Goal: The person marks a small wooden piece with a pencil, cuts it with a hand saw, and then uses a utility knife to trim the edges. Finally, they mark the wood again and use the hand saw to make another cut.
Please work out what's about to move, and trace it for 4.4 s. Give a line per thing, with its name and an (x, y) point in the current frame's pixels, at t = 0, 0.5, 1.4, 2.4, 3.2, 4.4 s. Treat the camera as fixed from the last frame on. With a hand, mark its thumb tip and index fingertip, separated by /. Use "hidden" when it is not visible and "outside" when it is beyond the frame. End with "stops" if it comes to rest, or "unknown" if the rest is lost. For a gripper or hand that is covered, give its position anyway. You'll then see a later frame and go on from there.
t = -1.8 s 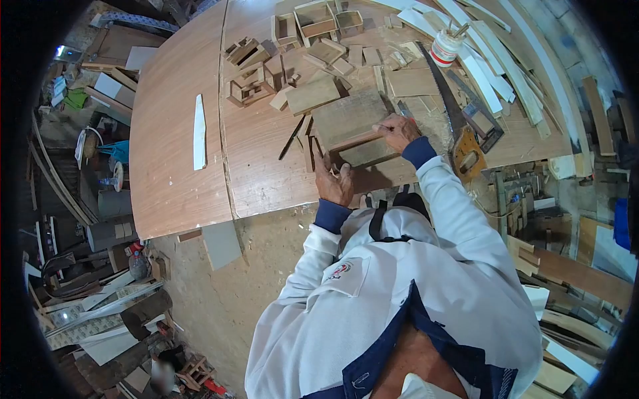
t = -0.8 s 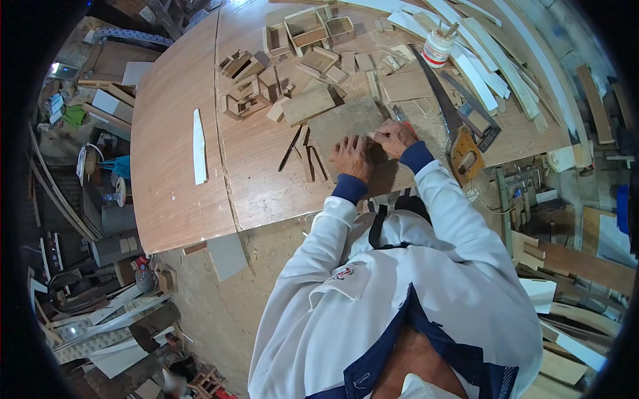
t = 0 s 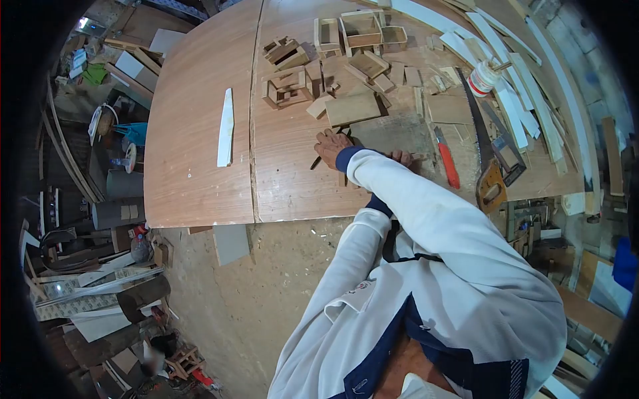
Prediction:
left hand: (402, 160)/(399, 158) (409, 174)/(405, 160) (400, 171)/(399, 156) (407, 164)/(408, 154) stops
right hand: (326, 154)/(322, 150) (340, 126)/(334, 123) (375, 107)/(376, 105) (458, 161)/(465, 157) (508, 158)/(513, 156) (482, 177)/(480, 172)

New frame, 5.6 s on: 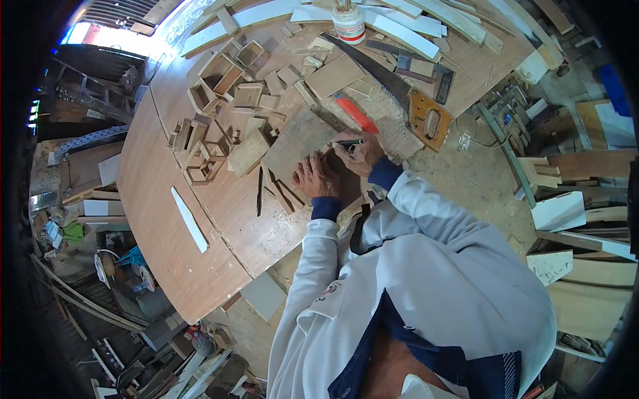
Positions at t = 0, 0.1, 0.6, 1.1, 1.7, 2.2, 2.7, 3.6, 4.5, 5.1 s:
dark green pencil: (349, 143) (349, 145) (351, 144) (355, 145) (344, 135) (344, 133) (343, 133) (335, 137) stops
pair of thin wooden strips: (324, 150) (324, 150) (324, 149) (325, 151) (319, 147) (321, 145) (319, 147) (307, 165) stops
left hand: (324, 157)/(318, 152) (324, 157)/(318, 153) (323, 159)/(317, 154) (323, 159)/(316, 153) (317, 157)/(310, 146) (319, 154)/(315, 147) (321, 153)/(316, 147) (297, 187)/(282, 179) (296, 189)/(267, 192) (297, 188)/(270, 192)
right hand: (338, 151)/(331, 142) (340, 146)/(334, 139) (339, 148)/(339, 145) (342, 141)/(336, 134) (329, 136)/(324, 130) (329, 135)/(324, 130) (325, 138)/(323, 130) (321, 146)/(321, 131) stops

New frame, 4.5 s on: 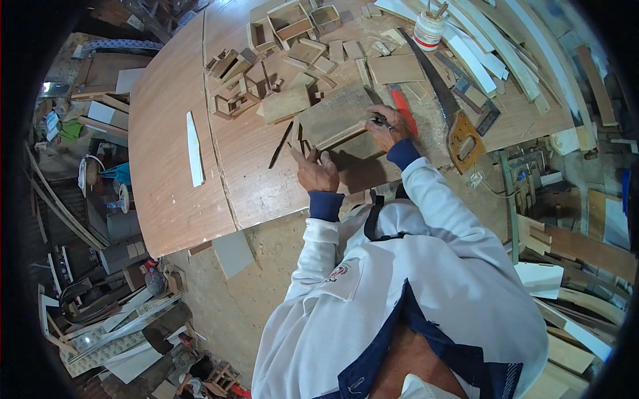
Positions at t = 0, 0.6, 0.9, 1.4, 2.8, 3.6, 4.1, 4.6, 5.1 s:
dark green pencil: (381, 122) (381, 122) (381, 123) (379, 124) (391, 130) (391, 130) (395, 134) (390, 128) (372, 91)
pair of thin wooden strips: (341, 137) (342, 137) (342, 137) (354, 126) (361, 126) (359, 130) (362, 131) (358, 128) (351, 132)
short thin wooden strip: (337, 135) (338, 135) (338, 135) (346, 125) (352, 125) (342, 121) (346, 129) (338, 121) (329, 111)
left hand: (324, 155)/(294, 147) (325, 154)/(296, 147) (325, 151)/(302, 142) (352, 126)/(347, 123) (352, 126)/(347, 123) (339, 131)/(338, 124) (344, 139)/(343, 130) (338, 131)/(336, 119) (330, 121)/(326, 108)
right hand: (366, 123)/(370, 111) (364, 123)/(369, 112) (365, 122)/(370, 111) (366, 121)/(371, 110) (380, 122)/(378, 124) (378, 126)/(372, 115) (381, 130)/(375, 117) (381, 125)/(375, 112) (364, 109)/(378, 117)

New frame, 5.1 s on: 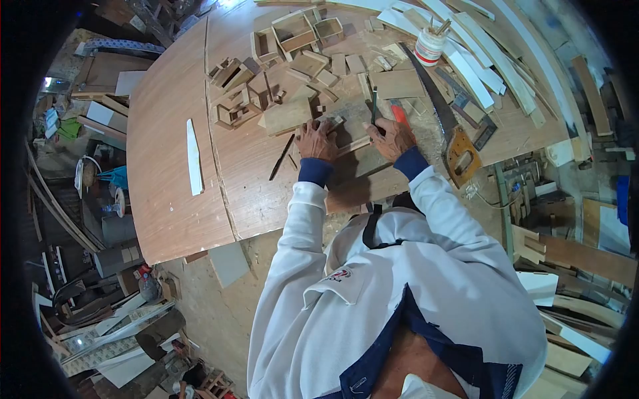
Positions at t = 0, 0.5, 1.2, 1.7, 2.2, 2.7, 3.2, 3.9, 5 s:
hand saw with wooden handle: (445, 118) (445, 118) (445, 118) (445, 118) (445, 118) (445, 118) (445, 118) (445, 118) (446, 138)
dark green pencil: (374, 107) (332, 134) (348, 138) (338, 144) (309, 142) (302, 145) stops
pair of thin wooden strips: (352, 147) (342, 151) (356, 145) (324, 161) (324, 161) (324, 161) (357, 147) (366, 146) (365, 149)
short thin wooden strip: (330, 125) (321, 133) (326, 124) (297, 144) (288, 155) (296, 148) stops
left hand: (332, 135)/(328, 122) (298, 153)/(290, 144) (332, 141)/(323, 125) (288, 161)/(277, 155) (295, 173)/(283, 168) (303, 168)/(294, 160) (354, 149)/(350, 139) (360, 144)/(357, 137) (362, 143)/(359, 132)
right hand: (366, 125)/(379, 133) (349, 129)/(349, 124) (387, 136)/(386, 129) (359, 128)/(352, 127) (323, 152)/(324, 148) (334, 147)/(341, 146) (448, 164)/(456, 150) (464, 162)/(479, 164) (453, 183)/(465, 170)

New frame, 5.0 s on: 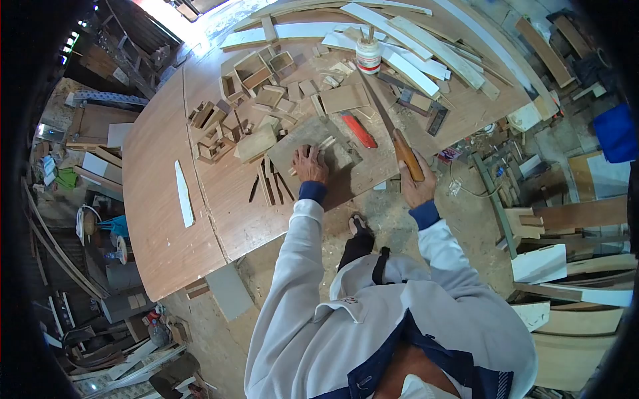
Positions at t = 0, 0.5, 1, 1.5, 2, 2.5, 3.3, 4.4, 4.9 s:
hand saw with wooden handle: (390, 128) (375, 173) (375, 175) (374, 177) (378, 181) (382, 186) stops
left hand: (321, 154)/(317, 145) (331, 150)/(328, 138) (333, 155)/(327, 137) (334, 144)/(328, 137) (335, 136)/(326, 134) stops
right hand: (403, 164)/(413, 150) (402, 217)/(409, 198) (401, 221)/(407, 202) (399, 223)/(405, 205) (403, 229)/(409, 212) (405, 234)/(410, 216) (405, 237)/(410, 217) (405, 233)/(409, 215) (407, 232)/(412, 213)

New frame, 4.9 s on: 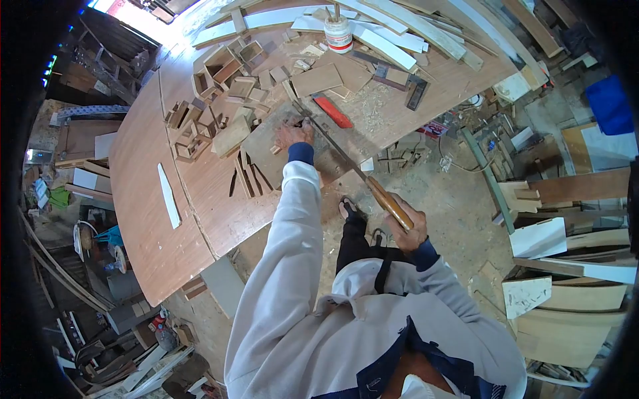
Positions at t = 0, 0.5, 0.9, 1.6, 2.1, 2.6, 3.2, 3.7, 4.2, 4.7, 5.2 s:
hand saw with wooden handle: (355, 168) (351, 163) (358, 170) (337, 145) (336, 146) (349, 164) (343, 157) stops
right hand: (388, 214)/(392, 193) (384, 211)/(388, 190) (390, 217)/(392, 198) (368, 189)/(369, 167) (368, 191)/(369, 167) (381, 209)/(380, 187) (377, 202)/(377, 180) (376, 199)/(378, 178) (374, 202)/(376, 180) (371, 203)/(374, 179) (368, 204)/(371, 181)

